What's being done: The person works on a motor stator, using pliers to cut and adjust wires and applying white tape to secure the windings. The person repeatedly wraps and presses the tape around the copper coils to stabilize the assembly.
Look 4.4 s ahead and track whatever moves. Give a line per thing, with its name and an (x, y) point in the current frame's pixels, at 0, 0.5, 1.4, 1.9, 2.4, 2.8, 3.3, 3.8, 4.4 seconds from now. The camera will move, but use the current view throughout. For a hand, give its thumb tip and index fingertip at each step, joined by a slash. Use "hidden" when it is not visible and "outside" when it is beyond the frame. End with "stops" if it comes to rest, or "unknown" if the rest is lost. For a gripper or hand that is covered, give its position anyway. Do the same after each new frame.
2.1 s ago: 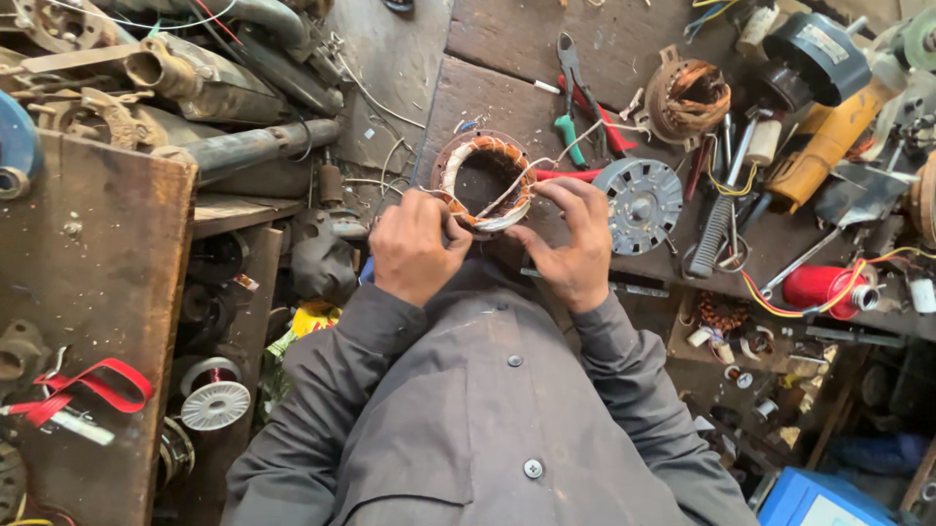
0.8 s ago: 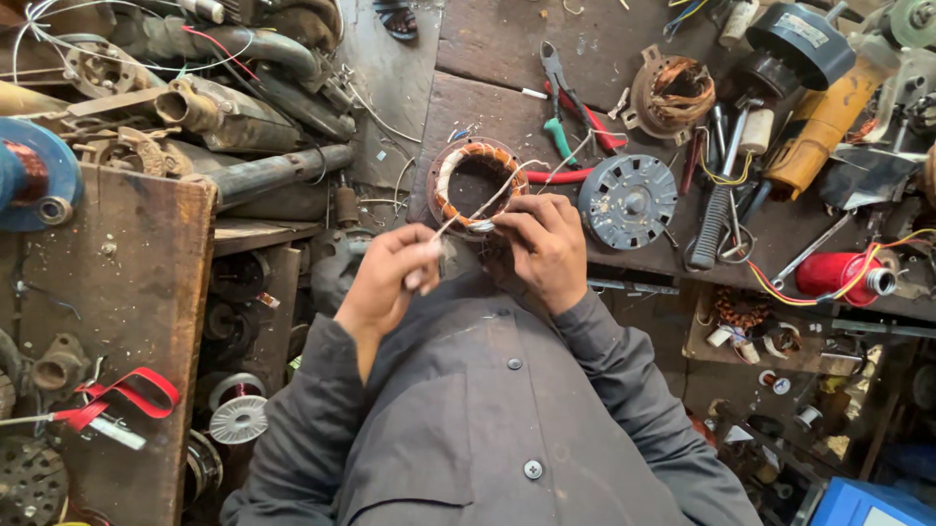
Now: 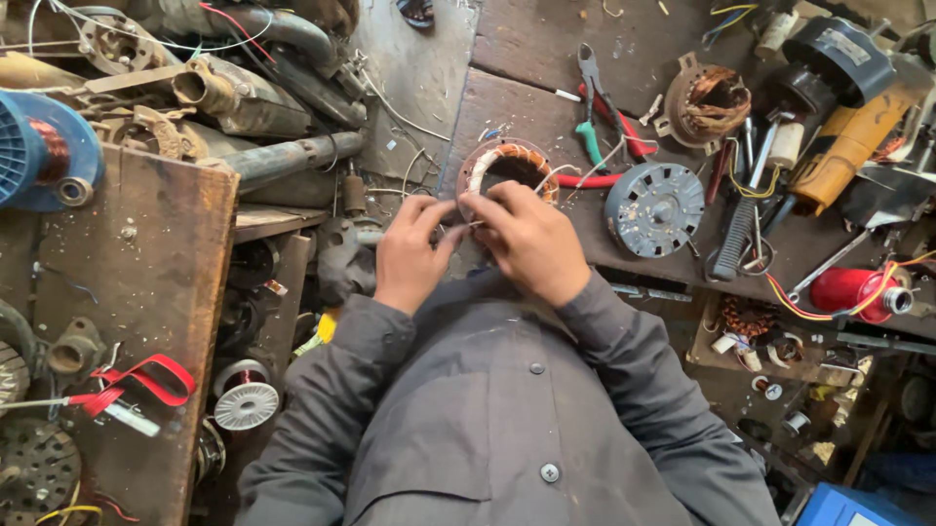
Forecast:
white binding string: (553, 174) (553, 173) (564, 170) (477, 215) (477, 220) (528, 250) (522, 191) (479, 218) (501, 283)
left hand: (465, 227)/(453, 209) (465, 238)/(459, 240) (481, 215)/(472, 210) (475, 238)/(475, 239) (479, 243)/(483, 251) (518, 339)/(512, 309) (465, 192)/(462, 185) (483, 229)/(456, 197) (491, 348)/(502, 341)
right hand: (479, 234)/(463, 198) (480, 238)/(480, 224) (502, 232)/(502, 194) (500, 235)/(501, 198) (500, 233)/(502, 193) (525, 208)/(504, 198) (558, 212)/(555, 194) (508, 209)/(500, 188) (478, 240)/(479, 224)

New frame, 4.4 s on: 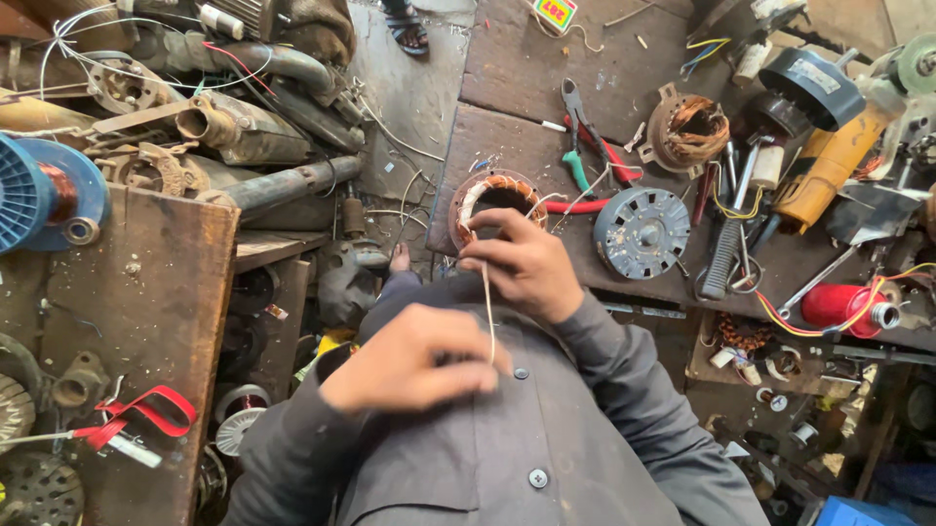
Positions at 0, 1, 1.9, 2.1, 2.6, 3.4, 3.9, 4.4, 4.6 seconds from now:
copper-wound stator with white tape: (497, 212) (500, 208) (490, 196) (491, 198) (512, 213) (486, 197) stops
white binding string: (488, 310) (518, 208) (468, 273) (492, 313) (545, 213) (508, 213) (500, 218) (466, 247) (453, 236)
left hand: (480, 374)/(491, 367) (467, 213)/(454, 193) (461, 337)/(461, 334) (509, 426)/(512, 404) (480, 249)/(473, 184) (457, 239)/(451, 228) (464, 249)/(449, 233) (459, 269)/(453, 268) (439, 245)/(432, 241)
right hand: (468, 266)/(469, 251) (548, 237)/(557, 208) (530, 231)/(514, 212) (483, 303)/(468, 269) (722, 216)/(724, 183) (474, 248)/(478, 202) (485, 252)/(492, 204) (486, 251)/(486, 215) (477, 242)/(464, 222)

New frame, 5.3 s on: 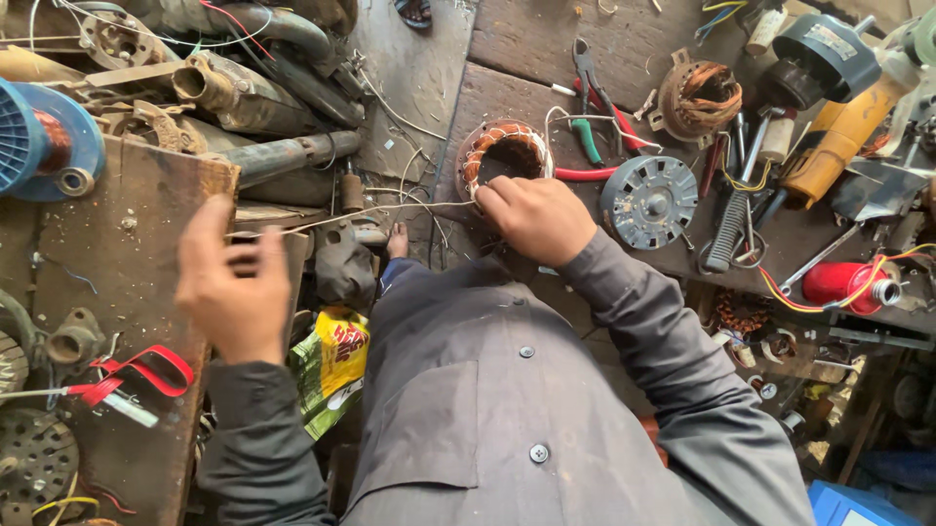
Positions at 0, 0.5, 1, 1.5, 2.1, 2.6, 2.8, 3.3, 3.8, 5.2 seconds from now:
white binding string: (373, 210) (464, 200) (581, 200) (527, 192) (526, 189) (523, 187) (525, 189) (536, 196) (574, 167) (534, 275)
left hand: (272, 230)/(238, 207) (452, 223)/(441, 197) (463, 198)/(462, 181) (467, 189)/(459, 189) (466, 187)/(460, 184) (475, 193)/(470, 163) (473, 194)/(460, 164) (481, 224)/(484, 227) (437, 328)/(464, 300) (510, 376)/(513, 359)
right hand: (492, 213)/(490, 201) (504, 203)/(503, 180) (700, 203)/(691, 193) (654, 220)/(654, 204) (566, 242)/(562, 227) (543, 246)/(540, 231) (542, 246)/(539, 231) (517, 235)/(515, 209) (700, 187)/(684, 190) (489, 241)/(484, 213)

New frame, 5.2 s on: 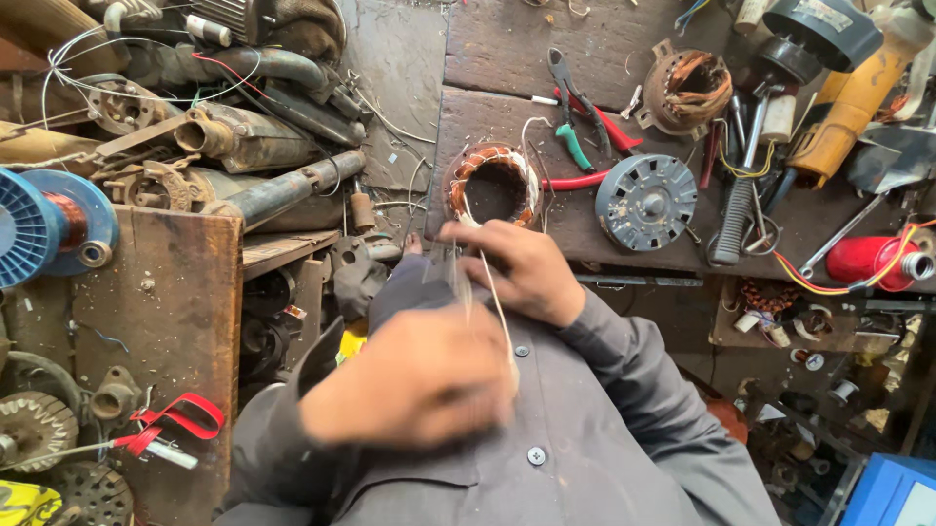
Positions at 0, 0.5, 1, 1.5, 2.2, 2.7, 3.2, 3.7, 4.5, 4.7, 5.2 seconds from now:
copper-wound stator with white tape: (494, 190) (494, 190) (489, 193) (496, 193) (495, 190) (490, 194) (488, 197) (499, 193) (420, 441) (415, 407) (480, 196)
white binding string: (497, 307) (617, 195) (574, 196) (574, 196) (558, 190) (433, 186) (564, 180) (488, 194) (483, 357) stops
left hand: (484, 410)/(487, 392) (459, 193)/(438, 164) (444, 189)/(443, 174) (441, 178)/(438, 173) (437, 180)/(440, 192) (404, 189)/(396, 180) (447, 214)/(439, 176) (479, 214)/(451, 178) (394, 424)/(383, 420) (399, 389)/(382, 364) (450, 157)/(445, 129)
right hand: (467, 262)/(459, 235) (881, 245)/(875, 222) (624, 253)/(620, 233) (519, 250)/(516, 230) (482, 219)/(477, 202) (457, 197)/(467, 186) (476, 193)/(453, 165) (536, 190)/(519, 152) (547, 362)/(538, 350) (531, 361)/(525, 344) (590, 245)/(595, 228)

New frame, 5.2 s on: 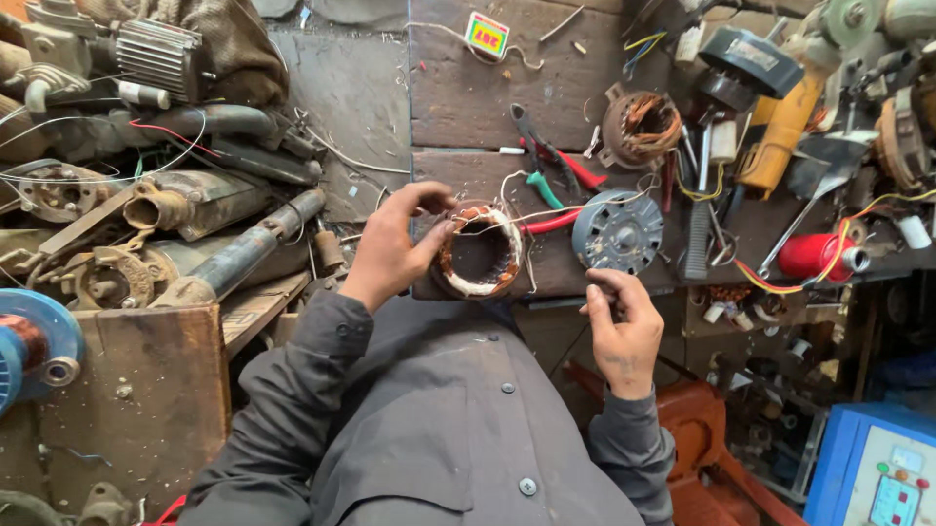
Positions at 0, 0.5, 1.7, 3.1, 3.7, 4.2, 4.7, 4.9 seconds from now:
white binding string: (548, 215) (542, 209) (448, 256) (608, 248) (610, 246) (618, 244) (636, 361) (684, 356)
left hand: (452, 227)/(444, 201) (444, 226)/(441, 200) (457, 286)/(434, 282) (462, 226)/(454, 224) (447, 211)/(446, 206) (459, 212)/(468, 183) (463, 253)/(460, 175) (467, 254)/(465, 184)
right hand: (590, 288)/(592, 271) (528, 282)/(527, 263) (462, 248)/(454, 223) (527, 265)/(527, 248) (470, 254)/(470, 238) (489, 268)/(492, 256) (674, 367)/(682, 348) (780, 271)/(796, 261)

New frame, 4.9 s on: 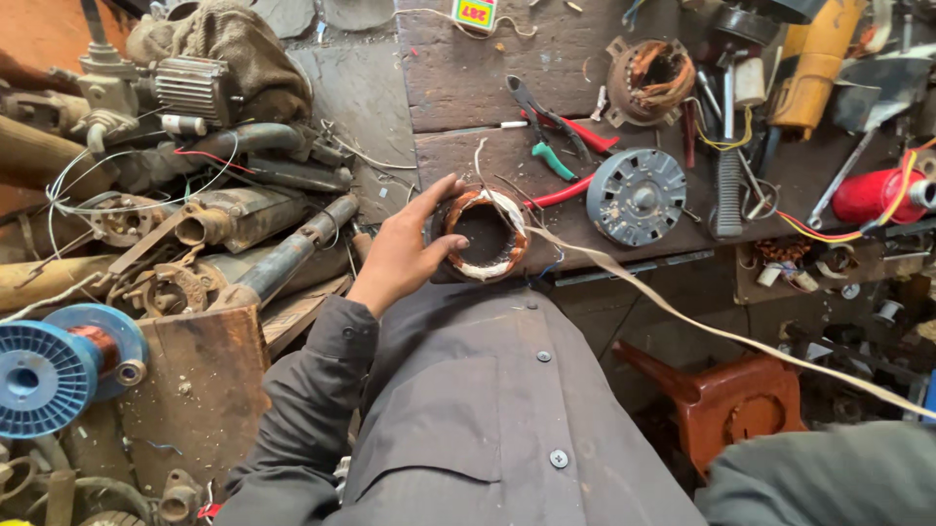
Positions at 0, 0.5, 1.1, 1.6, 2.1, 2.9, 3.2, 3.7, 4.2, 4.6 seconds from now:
copper-wound stator with white tape: (483, 235) (478, 236) (486, 245) (489, 243) (490, 245) (503, 281) (509, 273) (525, 284) (516, 285) (542, 316)
white binding string: (687, 320) (702, 227) (723, 98) stops
left hand: (462, 243)/(450, 174) (477, 269)/(456, 231) (525, 289)/(431, 246) (530, 282)/(441, 246) (530, 277)/(437, 243) (457, 380)/(443, 224) (432, 366)/(466, 232) (408, 366)/(495, 238) (369, 322)/(522, 242) (401, 297)/(513, 235)
right hand: (786, 217)/(802, 205) (819, 92)/(839, 83) (509, 228)/(514, 199) (606, 233)/(589, 230) (610, 265)/(584, 267) (577, 369)/(607, 362) (586, 502)/(567, 448) (595, 401)/(611, 374) (629, 465)/(637, 417) (657, 353)/(668, 355)

